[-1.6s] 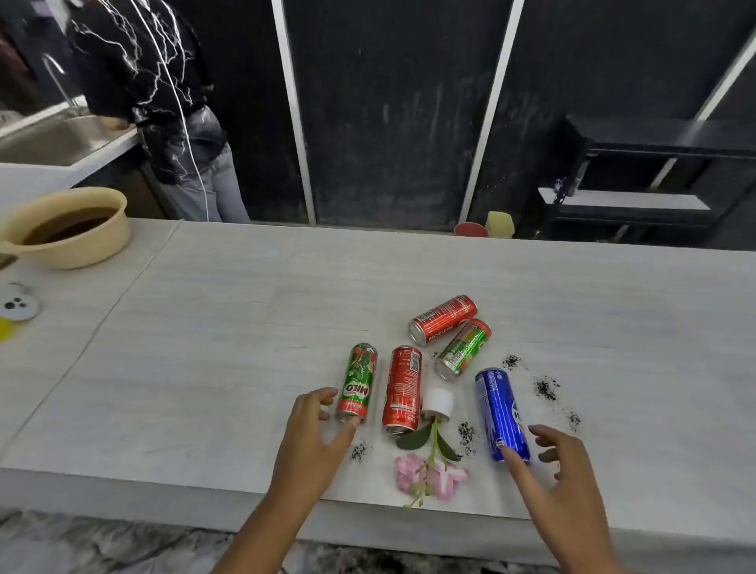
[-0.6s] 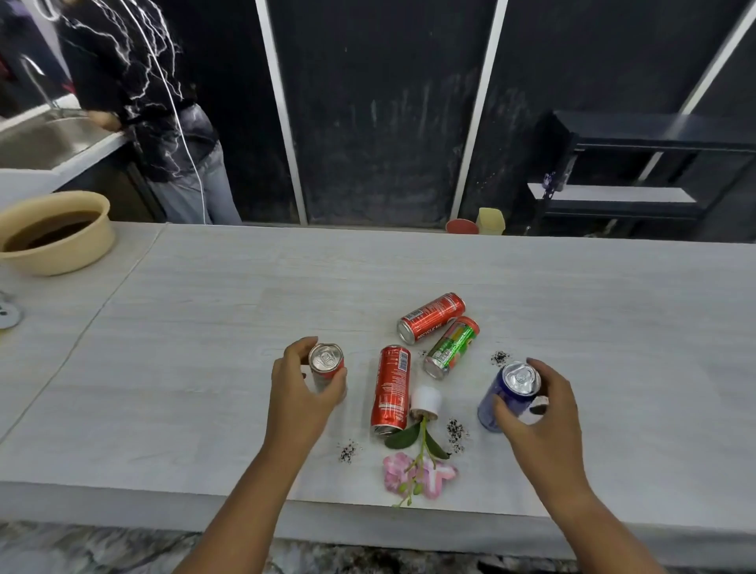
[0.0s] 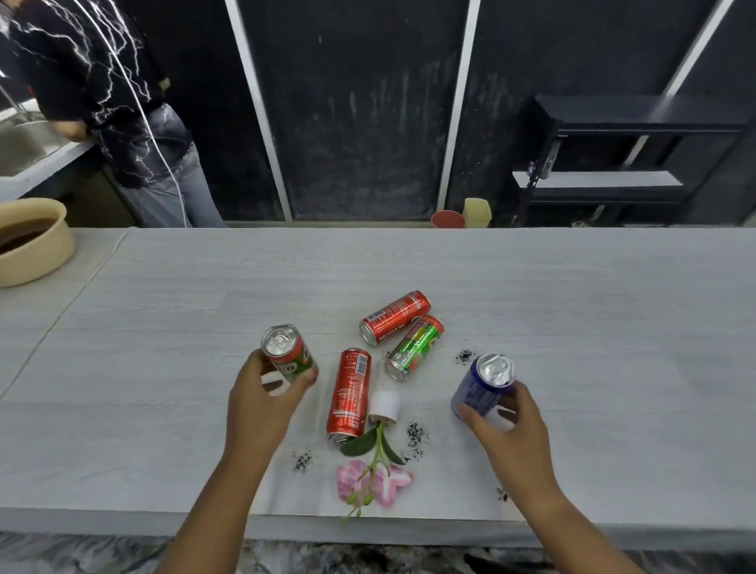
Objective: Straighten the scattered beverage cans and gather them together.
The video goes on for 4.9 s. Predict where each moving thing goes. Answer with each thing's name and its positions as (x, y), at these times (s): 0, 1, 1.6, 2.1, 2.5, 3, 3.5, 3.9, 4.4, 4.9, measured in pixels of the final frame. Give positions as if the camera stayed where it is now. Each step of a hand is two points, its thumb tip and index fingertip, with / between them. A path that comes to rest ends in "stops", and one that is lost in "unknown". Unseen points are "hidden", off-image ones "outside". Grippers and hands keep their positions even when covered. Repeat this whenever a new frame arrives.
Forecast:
green Milo can: (291, 354) (584, 322) (617, 325) stops
blue can: (483, 387) (661, 323) (662, 326) (667, 323) stops
red Coca-Cola can: (348, 394) (348, 394) (348, 394) (348, 394) (348, 394) (348, 394) (351, 394) (351, 392) (332, 369) (343, 362)
left hand: (315, 371)/(282, 347) (588, 346)/(571, 319) (624, 350)/(601, 322) (494, 340)/(482, 312) (396, 321)/(382, 297) (359, 356)/(337, 336) (369, 381)/(338, 359) (365, 394)/(335, 382) (343, 376)/(304, 349) (366, 367)/(335, 333)
right hand: (461, 410)/(490, 379) (638, 340)/(667, 325) (635, 346)/(659, 336) (619, 388)/(652, 378) (526, 366)/(546, 354) (410, 335)/(439, 315) (406, 339)/(440, 314) (408, 352)/(439, 311) (409, 363)/(441, 319) (410, 371)/(443, 325)

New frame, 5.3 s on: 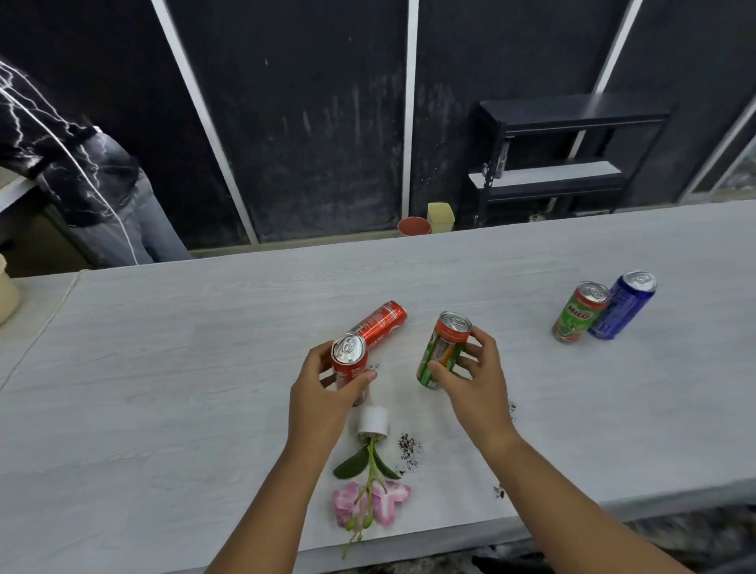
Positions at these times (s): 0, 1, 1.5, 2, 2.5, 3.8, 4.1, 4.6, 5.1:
red Coca-Cola can: (350, 366) (612, 335) (604, 344) stops
green Milo can: (444, 350) (653, 341) stops
red Coca-Cola can: (377, 325) (377, 325) (377, 325) (377, 325) (372, 329) (519, 356) (558, 363) (685, 389) (685, 388)
left hand: (379, 371)/(345, 341) (642, 355)/(606, 319) (601, 375)/(568, 339) (429, 343)/(411, 318) (377, 349)/(353, 326) (526, 384)/(508, 353) (482, 404)/(468, 370) (468, 428)/(458, 405) (468, 413)/(459, 390)
right hand: (436, 366)/(467, 327) (633, 359)/(667, 333) (621, 391)/(666, 368) (517, 392)/(533, 366) (530, 395)/(526, 378) (527, 349)/(529, 339) (553, 362)/(575, 338) (669, 386)/(715, 371) (646, 404)/(701, 398)

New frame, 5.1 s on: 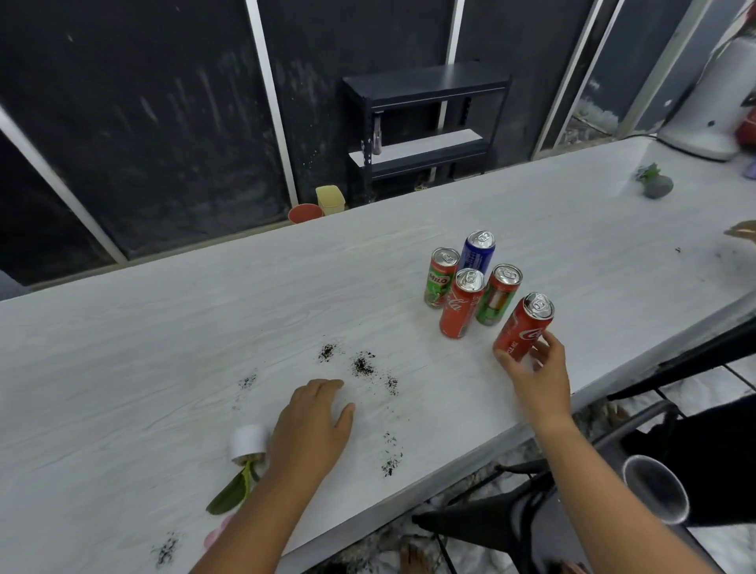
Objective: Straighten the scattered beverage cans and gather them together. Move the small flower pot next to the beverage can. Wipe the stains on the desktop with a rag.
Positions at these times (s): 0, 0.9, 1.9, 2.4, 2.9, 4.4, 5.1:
small white pot with pink flowers: (242, 473) (242, 473) (243, 406) (305, 319) (381, 264) (392, 268) (392, 268)
left hand: (348, 402)/(339, 381) (174, 418)/(173, 400) (176, 417)/(174, 398) (174, 417)/(174, 397) (176, 414)/(176, 394) (404, 419)/(413, 401) outside
right hand: (499, 349)/(539, 332) (261, 456)/(244, 430) (264, 419)/(261, 398) (314, 352)/(320, 329) (375, 292)/(386, 280) (471, 424)/(491, 395) outside

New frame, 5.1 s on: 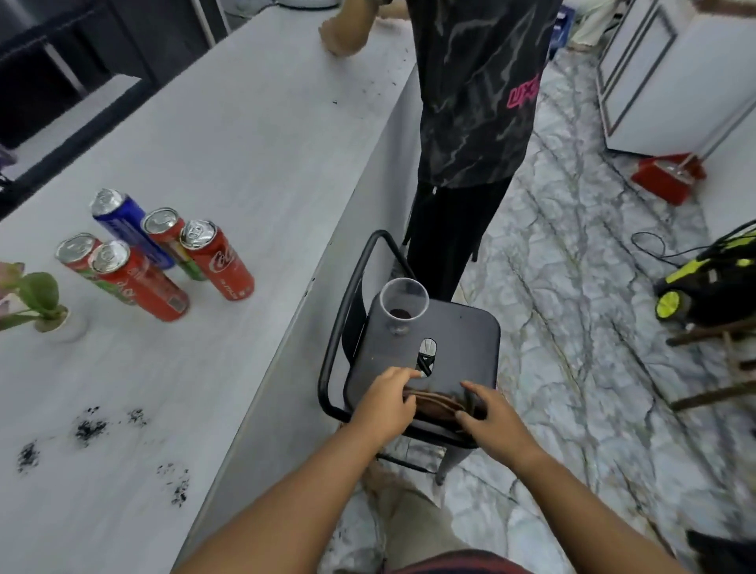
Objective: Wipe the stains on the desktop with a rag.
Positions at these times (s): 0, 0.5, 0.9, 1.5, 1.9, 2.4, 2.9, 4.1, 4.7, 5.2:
brown rag: (435, 406) (439, 398) (382, 371) (99, 462) outside outside outside outside outside (43, 485)
left hand: (412, 396)/(420, 374) (416, 401)/(420, 389) (358, 376)/(366, 361) (64, 488)/(56, 472) outside outside outside outside outside outside
right hand: (455, 417)/(460, 386) (456, 406)/(453, 403) (416, 367)/(402, 364) (146, 427)/(124, 427) outside outside outside outside (1, 429)/outside (70, 485)/(56, 475)

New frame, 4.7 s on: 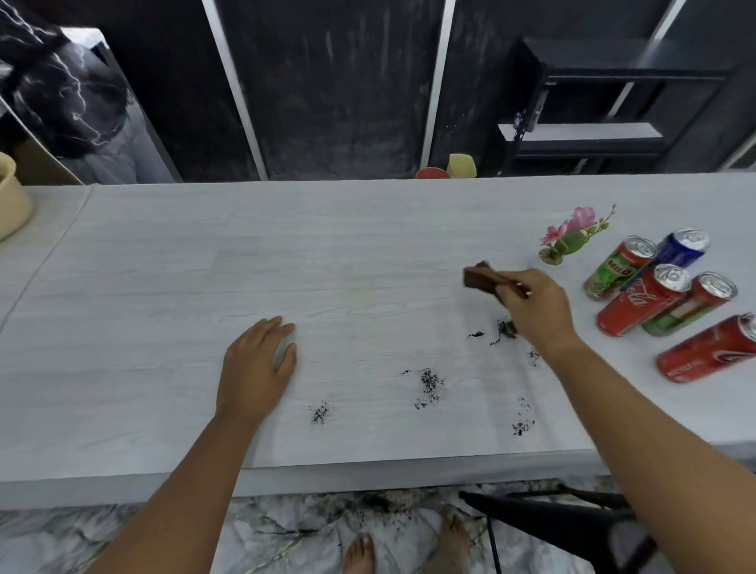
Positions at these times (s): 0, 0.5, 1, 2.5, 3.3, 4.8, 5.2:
brown rag: (491, 281) (475, 331) (518, 322) (524, 376) (438, 316) (337, 352) (270, 390)
left hand: (288, 348)/(287, 329) (289, 348)/(287, 329) (289, 348)/(287, 328) (286, 350)/(284, 327) (287, 349)/(286, 328) (338, 359)/(338, 335) (269, 381)/(257, 380)
right hand: (504, 290)/(497, 276) (484, 346)/(482, 333) (529, 335)/(531, 325) (529, 376)/(531, 362) (450, 321)/(440, 305) (492, 344)/(491, 333) (489, 343)/(487, 332)

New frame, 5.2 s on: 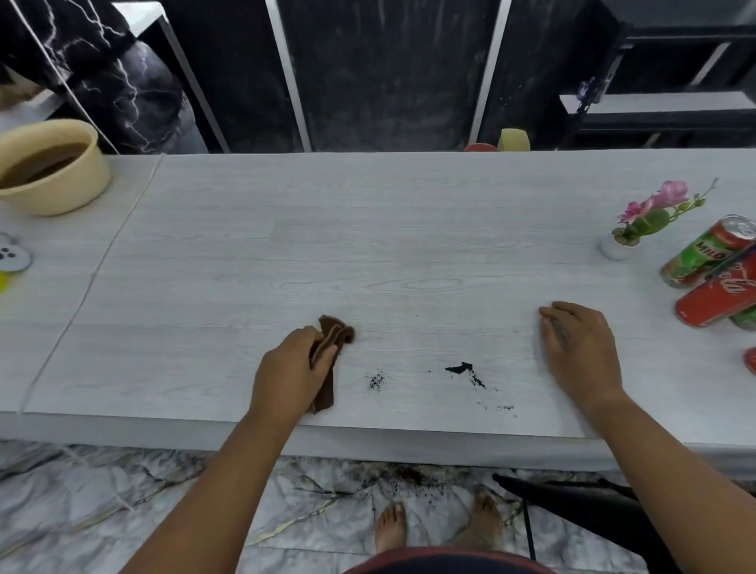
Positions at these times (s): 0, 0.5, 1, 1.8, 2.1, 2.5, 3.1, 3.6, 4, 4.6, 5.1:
brown rag: (328, 355) (413, 361) (319, 314) (370, 289) (453, 329) (458, 352) (451, 407) (470, 363) (557, 391) (463, 405) (442, 369)
left hand: (328, 347)/(317, 345) (418, 358)/(404, 357) (318, 303)/(307, 307) (373, 278)/(363, 279) (462, 333)/(453, 322) (370, 325)/(362, 311) (355, 336)/(347, 322) (353, 338)/(346, 323) stops
right hand: (551, 325)/(549, 314) (552, 326)/(549, 313) (553, 326)/(549, 313) (553, 327)/(548, 314) (553, 327)/(547, 314) (476, 331)/(469, 312) (464, 407)/(453, 386) (480, 372)/(476, 345) (562, 393)/(564, 379) (468, 407)/(473, 400) (452, 379)/(445, 359)

